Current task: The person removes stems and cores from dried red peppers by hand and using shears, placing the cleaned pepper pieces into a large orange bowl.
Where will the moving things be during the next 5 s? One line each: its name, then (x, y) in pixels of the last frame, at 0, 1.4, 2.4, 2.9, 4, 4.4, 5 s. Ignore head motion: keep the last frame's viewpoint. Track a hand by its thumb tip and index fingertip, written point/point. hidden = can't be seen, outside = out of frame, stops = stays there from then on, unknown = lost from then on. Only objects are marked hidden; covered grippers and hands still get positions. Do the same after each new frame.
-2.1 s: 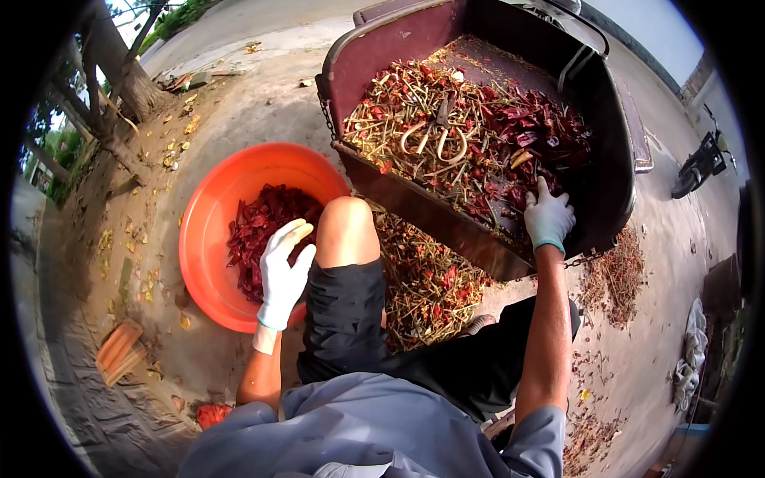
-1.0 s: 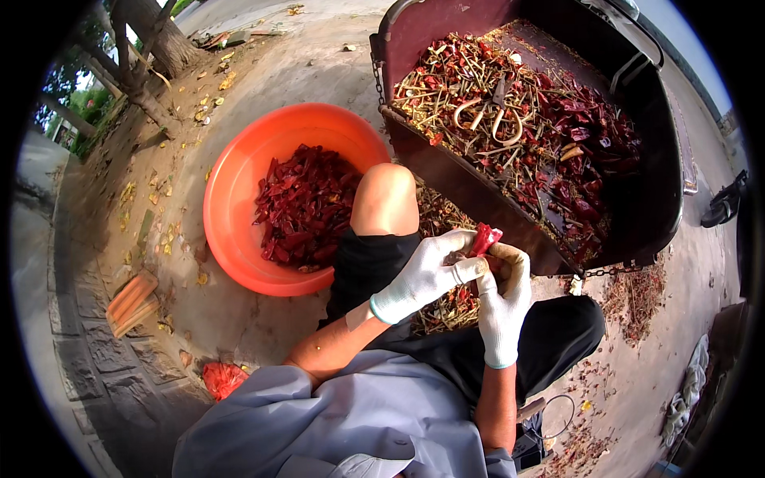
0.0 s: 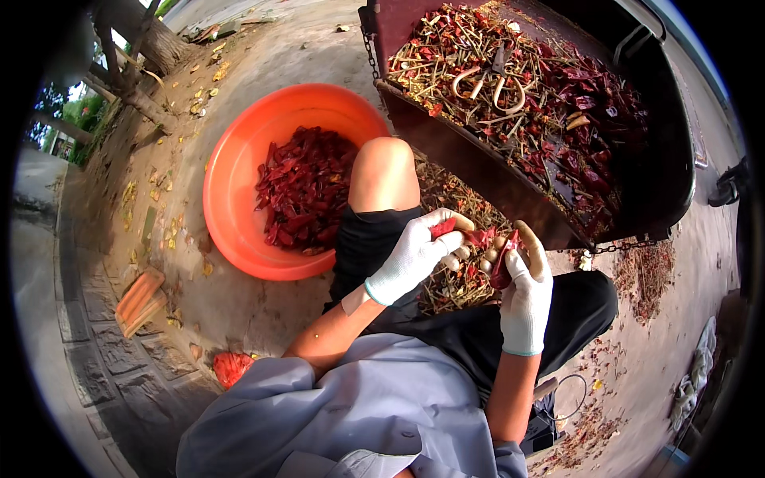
dried red pepper: (476, 238) (459, 290) hidden hidden hidden hidden hidden
dried red pepper: hidden hidden hidden (588, 161) (480, 246) (477, 274) (465, 265)
left hand: (460, 234)/(471, 227) (469, 298)/(465, 286) (314, 174)/(303, 143) (409, 201)/(412, 185) (468, 243)/(480, 228) (466, 266)/(466, 257) (458, 258)/(464, 266)
right hand: (513, 250)/(515, 226) (474, 286)/(475, 272) (586, 200)/(588, 184) (578, 162)/(590, 157) (483, 256)/(494, 232) (481, 266)/(481, 254) (512, 258)/(499, 263)

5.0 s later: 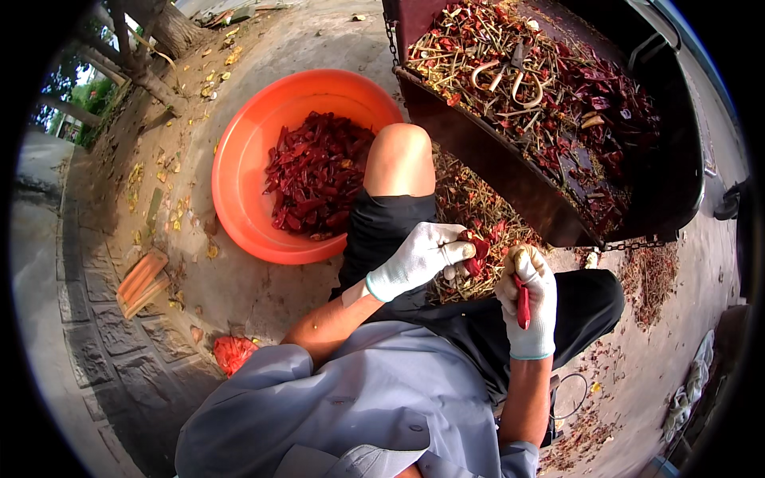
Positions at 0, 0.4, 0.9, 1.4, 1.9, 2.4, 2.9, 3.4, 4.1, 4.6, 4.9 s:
dried red pepper: (478, 255) (479, 286) (475, 271) (381, 175) hidden hidden hidden hidden hidden hidden hidden
dried red pepper: hidden hidden hidden hidden hidden (604, 166) (591, 174) (492, 268) (482, 262) (478, 251) (474, 252)
left hand: (471, 247)/(477, 256) (487, 266)/(496, 267) (482, 272)/(481, 265) (381, 179)/(380, 163) (369, 181)/(370, 162) (416, 200)/(421, 185) (446, 211)/(454, 197) (468, 248)/(486, 241) (473, 269)/(479, 254) (467, 257)/(473, 255) (472, 260)/(478, 254)
right hand: (525, 250)/(511, 254) (499, 240)/(492, 222) (493, 259)/(498, 255) (521, 249)/(516, 241) (613, 181)/(618, 158) (598, 176)/(607, 164) (606, 168)/(603, 170) (513, 240)/(506, 233) (486, 265)/(493, 260) (480, 265)/(482, 248) (479, 273)/(484, 261)

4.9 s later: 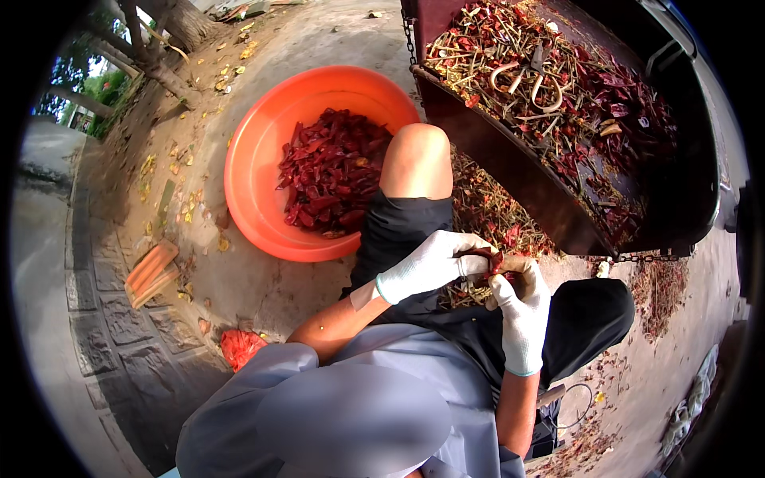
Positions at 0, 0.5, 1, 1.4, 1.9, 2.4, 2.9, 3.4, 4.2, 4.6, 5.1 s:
dried red pepper: (488, 257) (511, 264) (496, 267) (499, 269) (495, 273) (492, 268) (497, 262) (502, 267) (494, 265) (486, 259) (324, 153)
left hand: (485, 265)/(492, 259) (488, 266)/(490, 253) (487, 270)/(480, 278) (486, 268)/(488, 273) (486, 267)/(488, 261) (482, 250)/(492, 248) (493, 273)/(505, 259) (488, 284)/(490, 266) (482, 275)/(488, 258) (484, 272)/(486, 269) (328, 168)/(311, 147)
right hand: (492, 279)/(497, 267) (511, 269)/(521, 264) (498, 278)/(507, 268) (500, 282)/(509, 267) (499, 281)/(505, 268) (511, 273)/(511, 259) (510, 274)/(517, 269) (497, 273)/(507, 279) (501, 273)/(505, 276) (507, 262)/(494, 286) (520, 258)/(520, 242)

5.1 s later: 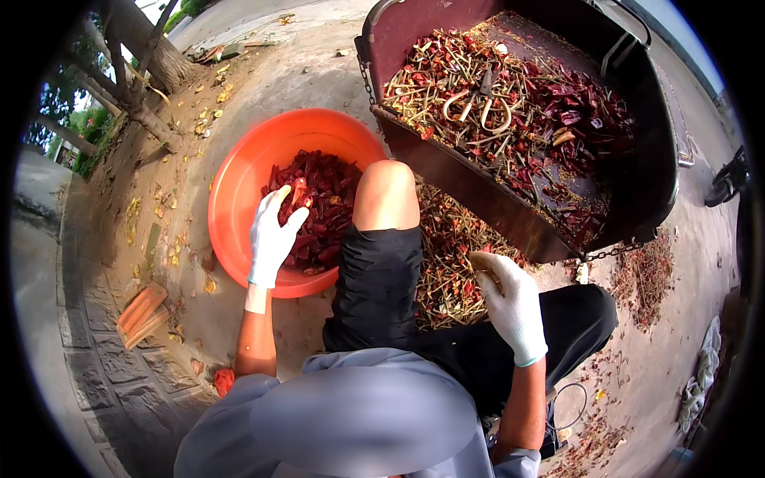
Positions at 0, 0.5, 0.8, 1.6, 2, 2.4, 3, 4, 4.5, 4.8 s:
bunch of dried red peppers: hidden hidden (561, 100) (539, 134) (530, 171) (522, 189) (522, 210) (536, 183) (490, 244) (470, 255)
left hand: (301, 209)/(284, 190) (496, 113)/(492, 100) (564, 114)/(552, 86) (524, 135)/(524, 121) (523, 171)/(528, 153) (513, 182)/(514, 177) (519, 152)/(518, 142) (519, 189)/(520, 178) (481, 235)/(485, 228) (476, 229)/(472, 239)
right hand: (482, 272)/(480, 258) (494, 195)/(489, 195) (503, 191)/(494, 188) (548, 171)/(559, 139) (530, 183)/(534, 166) (513, 197)/(509, 185) (501, 209)/(509, 204) (531, 180)/(524, 170) (476, 248)/(470, 250) (464, 266)/(465, 262)

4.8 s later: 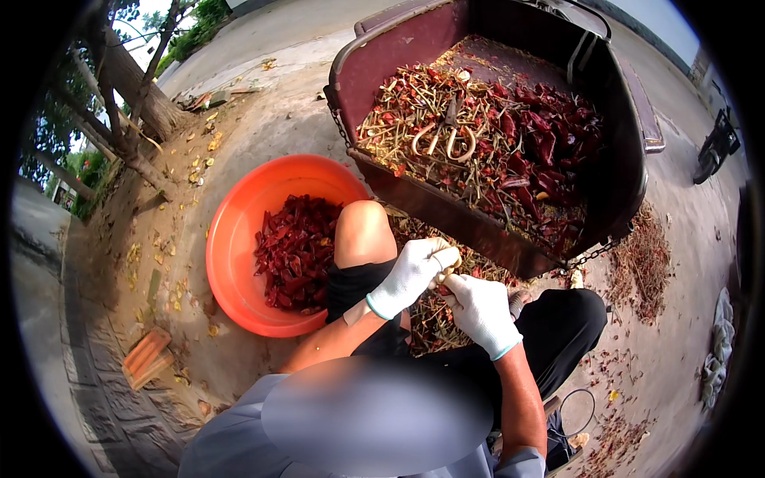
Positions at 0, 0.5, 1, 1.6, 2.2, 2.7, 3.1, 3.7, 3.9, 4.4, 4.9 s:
bunch of dried red peppers: (452, 281) (479, 261) (511, 238) (506, 250) (517, 249) (506, 262) (500, 261) (499, 265) (514, 267) (552, 278) (538, 277)
left hand: (454, 255)/(452, 265) (511, 194)/(500, 181) (491, 228)/(489, 225) (515, 197)/(522, 187) (506, 182)/(507, 175) (493, 252)/(505, 241) (477, 248)/(485, 230) (466, 225)/(474, 229) (434, 209)/(439, 219) (445, 283)/(451, 276) (454, 300)/(455, 297)
right hand: (447, 292)/(448, 288) (471, 263)/(464, 253) (506, 238)/(504, 228) (497, 252)/(493, 249) (508, 246)/(508, 238) (527, 244)/(503, 250) (487, 263)/(495, 236) (483, 266)/(485, 257) (501, 266)/(502, 257) (544, 268)/(545, 261) (522, 275)/(524, 262)

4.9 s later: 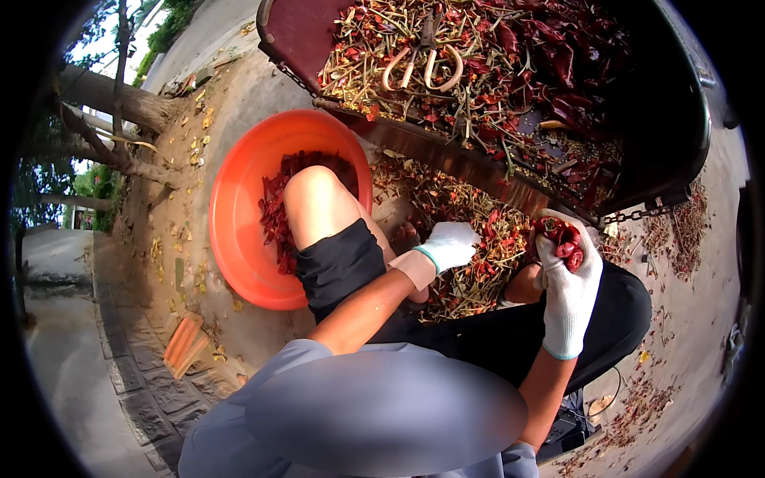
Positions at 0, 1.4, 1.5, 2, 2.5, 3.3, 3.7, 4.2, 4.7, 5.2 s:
metal shears with cream loop handles: (427, 48) (388, 51) (387, 70) (461, 195) (445, 199) (431, 203) (428, 205) (438, 215) (442, 190) (412, 43)
bunch of dried red peppers: (561, 241) (559, 167) (559, 166) (557, 180) (547, 187) (547, 197) (538, 202) (536, 205) (541, 204) (530, 200)
left hand: (469, 250)/(472, 245) (403, 81)/(396, 55) (415, 116)/(408, 73) (459, 207)/(473, 172) (432, 212)/(456, 177) (421, 219)/(442, 186) (414, 221)/(436, 190) (431, 231)/(447, 202) (467, 194)/(475, 190) (438, 60)/(434, 42)
right hand: (539, 239)/(543, 220) (539, 161)/(541, 156) (540, 165)/(542, 159) (535, 182)/(538, 166) (531, 195)/(534, 171) (526, 206)/(528, 193) (525, 213)/(522, 189) (517, 215)/(514, 200) (542, 190)/(533, 192) (514, 198)/(511, 197)

